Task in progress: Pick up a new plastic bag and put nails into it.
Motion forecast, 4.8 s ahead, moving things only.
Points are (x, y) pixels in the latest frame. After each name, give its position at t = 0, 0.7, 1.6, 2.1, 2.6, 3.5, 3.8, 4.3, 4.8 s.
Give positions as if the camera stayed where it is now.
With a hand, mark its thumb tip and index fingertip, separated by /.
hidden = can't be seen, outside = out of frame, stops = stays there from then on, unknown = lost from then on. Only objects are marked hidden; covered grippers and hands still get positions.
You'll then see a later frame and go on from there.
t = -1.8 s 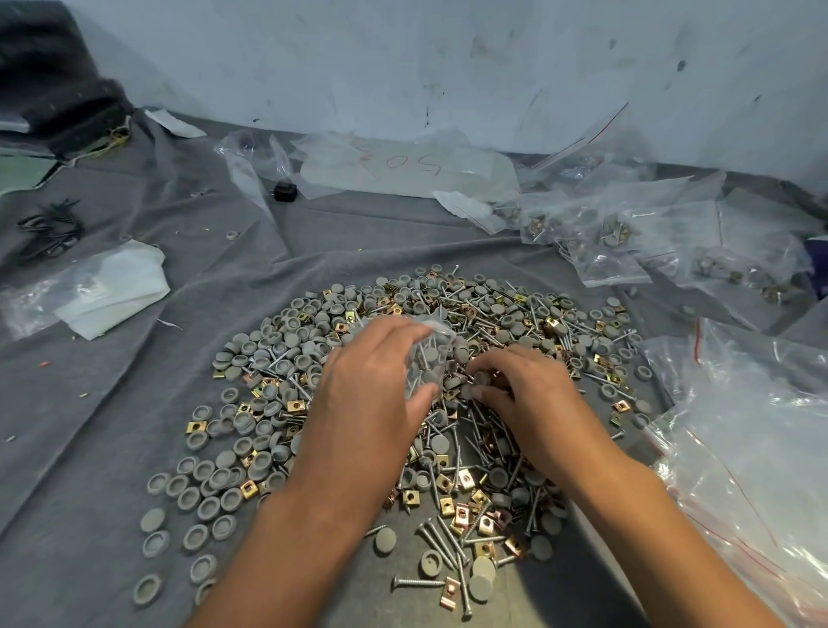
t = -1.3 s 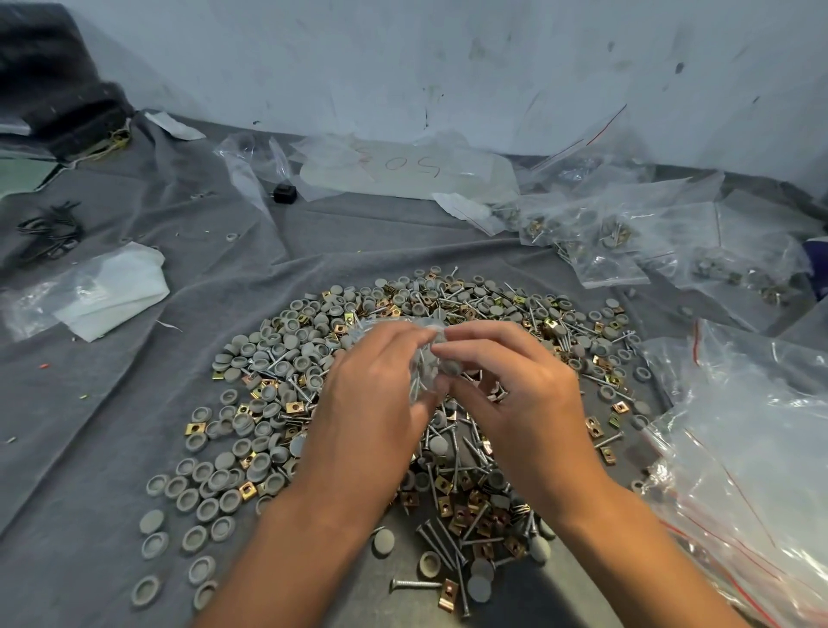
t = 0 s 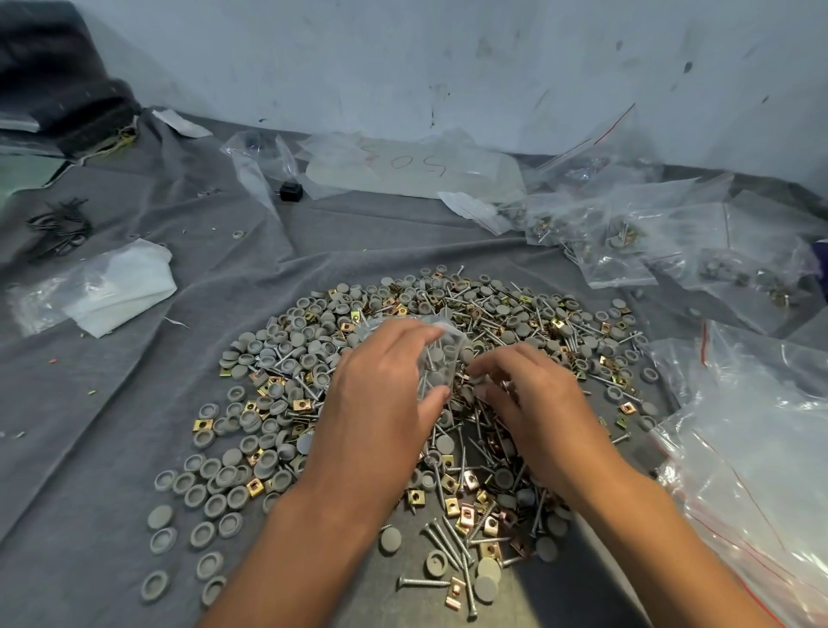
right hand: (479, 387)/(470, 369) (463, 363)/(469, 353) (467, 400)/(465, 389) (481, 367)/(462, 369) (460, 371)/(459, 356) (470, 395)/(465, 366) (469, 396)/(470, 377) (473, 383)/(461, 364) (473, 385)/(467, 370)

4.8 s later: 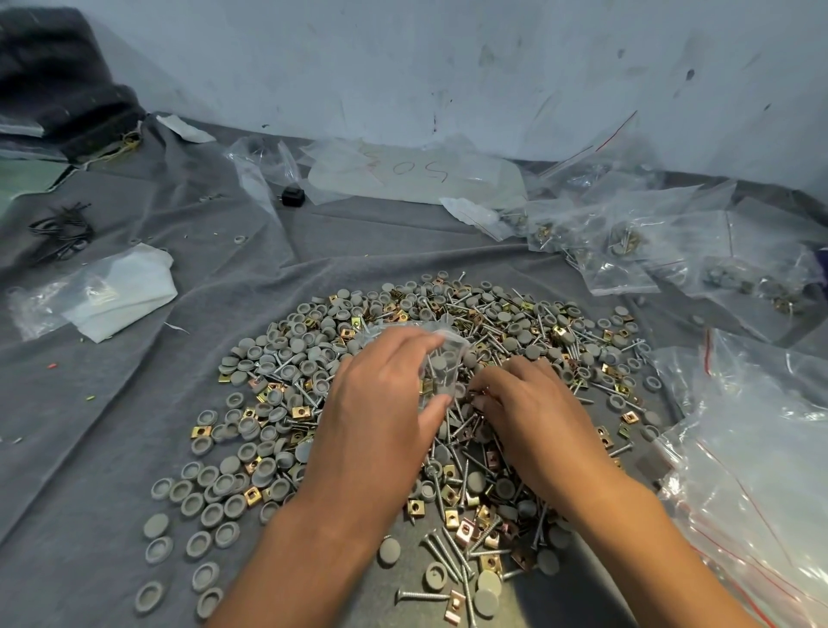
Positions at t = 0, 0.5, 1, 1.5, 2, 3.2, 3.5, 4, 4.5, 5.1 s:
clear zip bag with red seal: (433, 356) (435, 357) (433, 356) (434, 357) (432, 358) (433, 360) (436, 359) (433, 358) (448, 364) (457, 392)
left hand: (460, 399)/(446, 326) (460, 404)/(450, 329) (458, 402)/(445, 326) (459, 400)/(446, 327) (457, 401)/(445, 327) (449, 406)/(440, 324) (460, 408)/(444, 322) (448, 409)/(445, 327) (470, 415)/(465, 323) (432, 339)/(415, 300)
right hand: (474, 393)/(468, 377) (472, 361)/(473, 344) (472, 412)/(471, 401) (484, 431)/(477, 429) (459, 432)/(455, 413) (452, 378)/(450, 359) (484, 352)/(471, 382) (445, 386)/(449, 374) (501, 344)/(488, 330) (514, 362)/(516, 337)

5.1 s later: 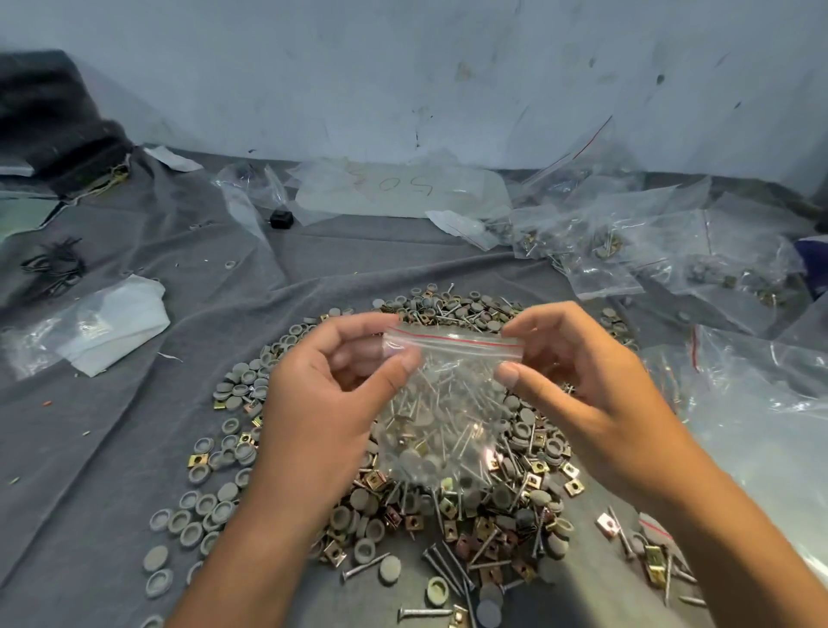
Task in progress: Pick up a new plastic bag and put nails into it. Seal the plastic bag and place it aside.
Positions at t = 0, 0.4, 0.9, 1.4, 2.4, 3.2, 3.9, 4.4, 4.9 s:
clear zip bag with red seal: (444, 407) (453, 388) (450, 400) (451, 398) (449, 402) (455, 425) (478, 304) hidden hidden
clear zip bag with red seal: hidden hidden hidden hidden hidden hidden hidden (778, 480) (791, 496)
left hand: (416, 356)/(398, 319) (404, 343)/(407, 326) (430, 358)/(426, 339) (429, 363)/(404, 333) (422, 352)/(406, 317) (438, 383)/(445, 327) (382, 328)/(378, 293) (386, 335)/(391, 308) (427, 359)/(425, 329)
right hand: (497, 374)/(498, 349) (515, 342)/(505, 346) (486, 353)/(502, 342) (489, 360)/(511, 321) (488, 369)/(509, 312) (500, 387)/(500, 336) (490, 241)/(498, 215) (739, 433)/(777, 401) (819, 442)/(822, 432)

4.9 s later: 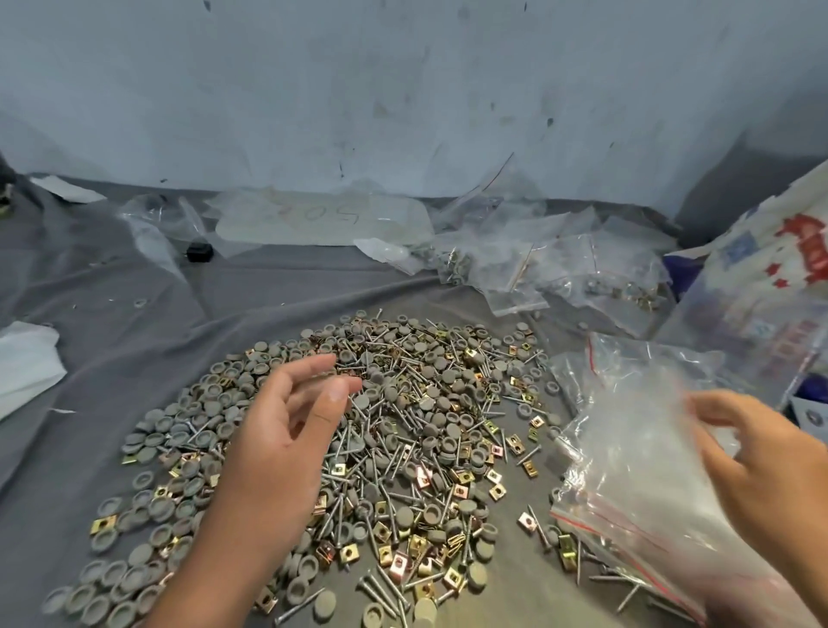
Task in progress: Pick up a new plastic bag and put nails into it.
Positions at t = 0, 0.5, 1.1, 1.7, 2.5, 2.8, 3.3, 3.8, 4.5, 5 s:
clear zip bag with red seal: (660, 473) (392, 362) (367, 391) (347, 374) (365, 411) (372, 422) (359, 408) (357, 408) (359, 409) (372, 412)
left hand: (343, 390)/(345, 360) (360, 393)/(372, 402) (327, 393)/(311, 390) (323, 404)/(335, 388) (378, 453)/(373, 395) (393, 468)/(384, 399) (374, 446)/(358, 378) (373, 443)/(355, 375) (373, 448)/(359, 376) (390, 463)/(382, 387)
right hand: (675, 425)/(674, 417) (399, 387)/(399, 373) (394, 409)/(395, 413) (356, 576)/(347, 557) (373, 515)/(357, 513) (398, 436)/(393, 411) (388, 584)/(378, 544) (370, 586)/(378, 576) (390, 530)/(366, 508) (382, 443)/(385, 425)

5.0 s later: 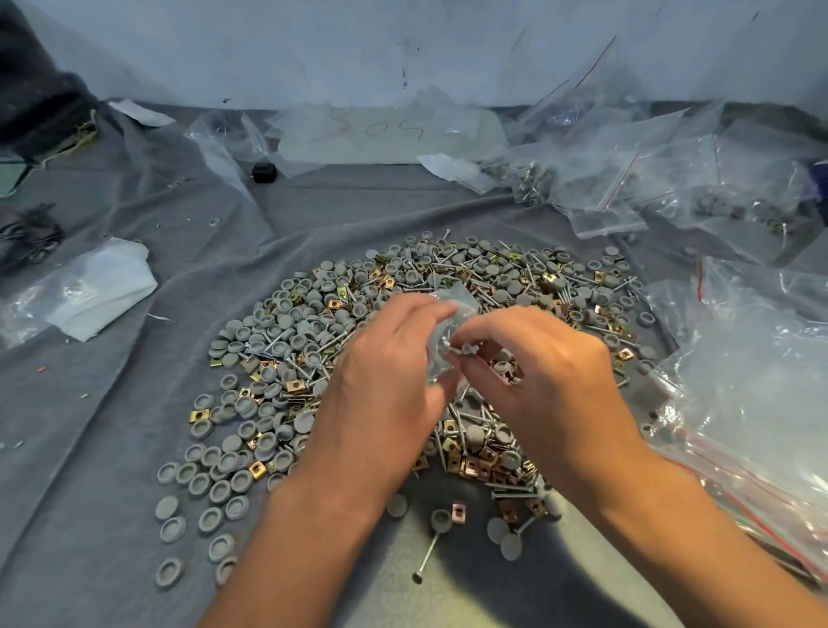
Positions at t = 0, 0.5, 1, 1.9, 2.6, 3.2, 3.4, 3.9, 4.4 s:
clear zip bag with red seal: (444, 328) (440, 335) (439, 334) (444, 334) (396, 284) (416, 333) (428, 333) (441, 335) (439, 335)
small brass clip nut: hidden hidden hidden hidden hidden (455, 420) (465, 359) (483, 319) hidden
left hand: (463, 381)/(456, 300) (460, 376)/(444, 302) (456, 374)/(442, 302) (463, 384)/(452, 307) (415, 306)/(371, 241) (434, 370)/(432, 303) (446, 371)/(442, 299) (464, 382)/(452, 308) (466, 376)/(455, 302)
right hand: (457, 358)/(460, 339) (506, 495)/(498, 466) (515, 452)/(489, 432) (483, 359)/(476, 343) (456, 482)/(446, 431) (459, 410)/(448, 411) (478, 352)/(466, 359) (489, 330)/(497, 305) (466, 352)/(472, 325)

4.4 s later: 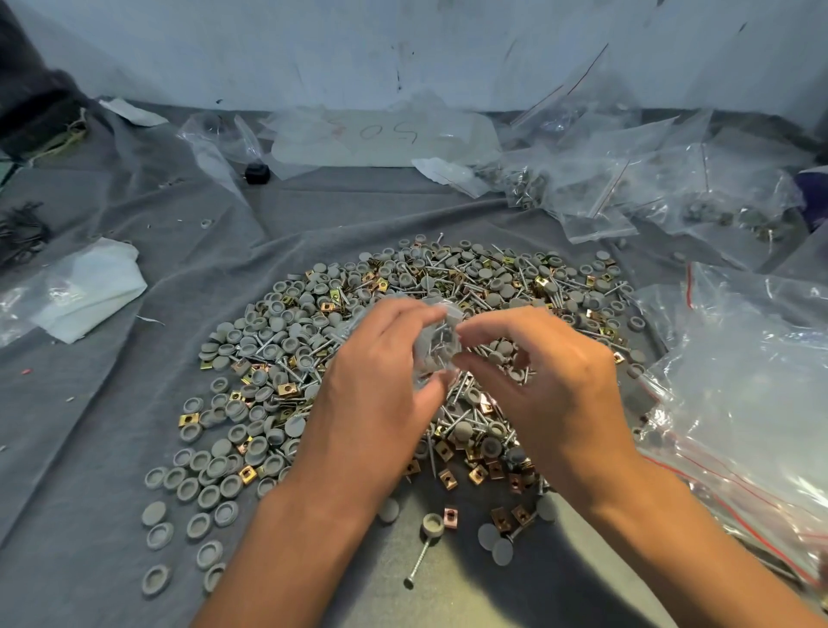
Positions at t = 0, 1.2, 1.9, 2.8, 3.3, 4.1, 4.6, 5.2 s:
clear zip bag with red seal: (431, 339) (430, 340) (433, 339) (431, 339) (430, 339) (430, 340) (329, 269) (306, 288)
left hand: (458, 380)/(447, 306) (451, 381)/(441, 308) (458, 384)/(448, 309) (456, 380)/(444, 309) (454, 380)/(441, 309) (445, 394)/(451, 311) (274, 265)/(262, 227) (244, 267)/(268, 253)
right hand: (458, 356)/(464, 329) (460, 465)/(432, 444) (474, 345)/(465, 350) (485, 339)/(465, 316) (426, 465)/(436, 446) (443, 366)/(449, 342) (503, 375)/(494, 337) (509, 339)/(505, 318)

